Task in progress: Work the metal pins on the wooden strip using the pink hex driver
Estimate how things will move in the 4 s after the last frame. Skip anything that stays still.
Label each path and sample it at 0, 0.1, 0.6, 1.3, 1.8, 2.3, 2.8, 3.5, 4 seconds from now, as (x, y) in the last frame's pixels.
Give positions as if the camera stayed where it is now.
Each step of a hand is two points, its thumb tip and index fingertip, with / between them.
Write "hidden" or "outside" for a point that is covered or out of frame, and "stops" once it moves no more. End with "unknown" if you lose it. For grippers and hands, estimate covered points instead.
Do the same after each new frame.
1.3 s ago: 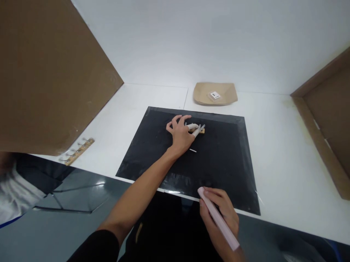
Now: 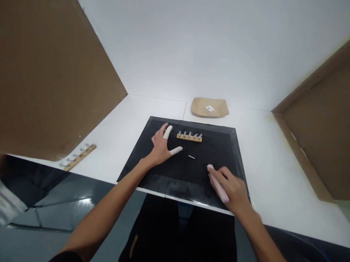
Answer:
pink hex driver: (218, 184) (215, 171) (160, 164) (218, 154) (211, 152) stops
left hand: (180, 148)/(173, 127) (178, 147)/(169, 126) (147, 135)/(163, 134) (160, 125)/(156, 117) (187, 145)/(188, 130) (196, 140)/(195, 136) (196, 143)/(197, 135) (201, 141)/(197, 138) (198, 145)/(201, 130)
right hand: (216, 177)/(208, 168) (219, 167)/(208, 159) (163, 158)/(156, 153) (223, 151)/(212, 146) (226, 158)/(223, 149) (226, 161)/(223, 152) (225, 160)/(222, 153) stops

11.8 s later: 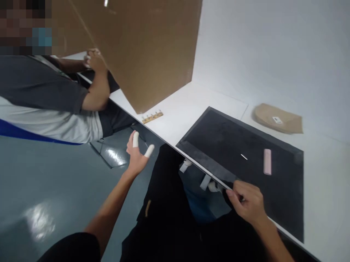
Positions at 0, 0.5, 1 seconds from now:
left hand: (153, 146)/(138, 130) (146, 129)/(124, 117) unknown
right hand: (227, 188)/(239, 202) (172, 133)/(176, 123) (173, 99)/(175, 105)

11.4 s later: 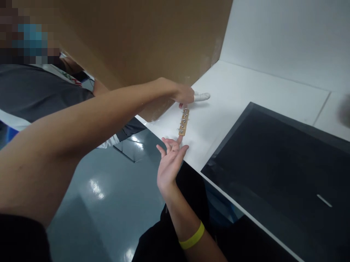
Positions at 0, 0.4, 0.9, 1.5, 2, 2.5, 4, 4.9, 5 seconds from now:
wooden strip with metal pins: (184, 122) (192, 123) (204, 123) (267, 152) (316, 156) stops
left hand: (209, 100)/(187, 108) (194, 102)/(182, 111) (190, 92)/(185, 95) (261, 121)/(242, 121) (303, 126)/(290, 132) outside/(296, 129) (313, 160)/(315, 143) (311, 149)/(314, 151) (309, 147)/(315, 152)
right hand: (189, 146)/(167, 141) (206, 136)/(192, 143) (226, 129)/(218, 139) (346, 179)/(317, 191) outside outside outside outside outside

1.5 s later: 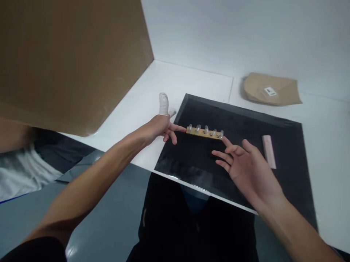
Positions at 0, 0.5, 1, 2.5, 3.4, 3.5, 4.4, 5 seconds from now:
wooden strip with metal pins: (205, 133) (235, 126) stops
left hand: (184, 109)/(181, 113) (217, 106)/(216, 113) (234, 101)/(216, 109) (231, 129)/(230, 116) (229, 121)/(232, 123) (228, 121)/(232, 123) (234, 123)/(229, 121) (234, 122)/(227, 121)
right hand: (240, 137)/(228, 152) (279, 130)/(266, 144) (307, 125)/(297, 136) (293, 143)/(290, 139) (296, 127)/(295, 126) (295, 127)/(294, 126) (293, 128)/(290, 127) (291, 128)/(288, 127)

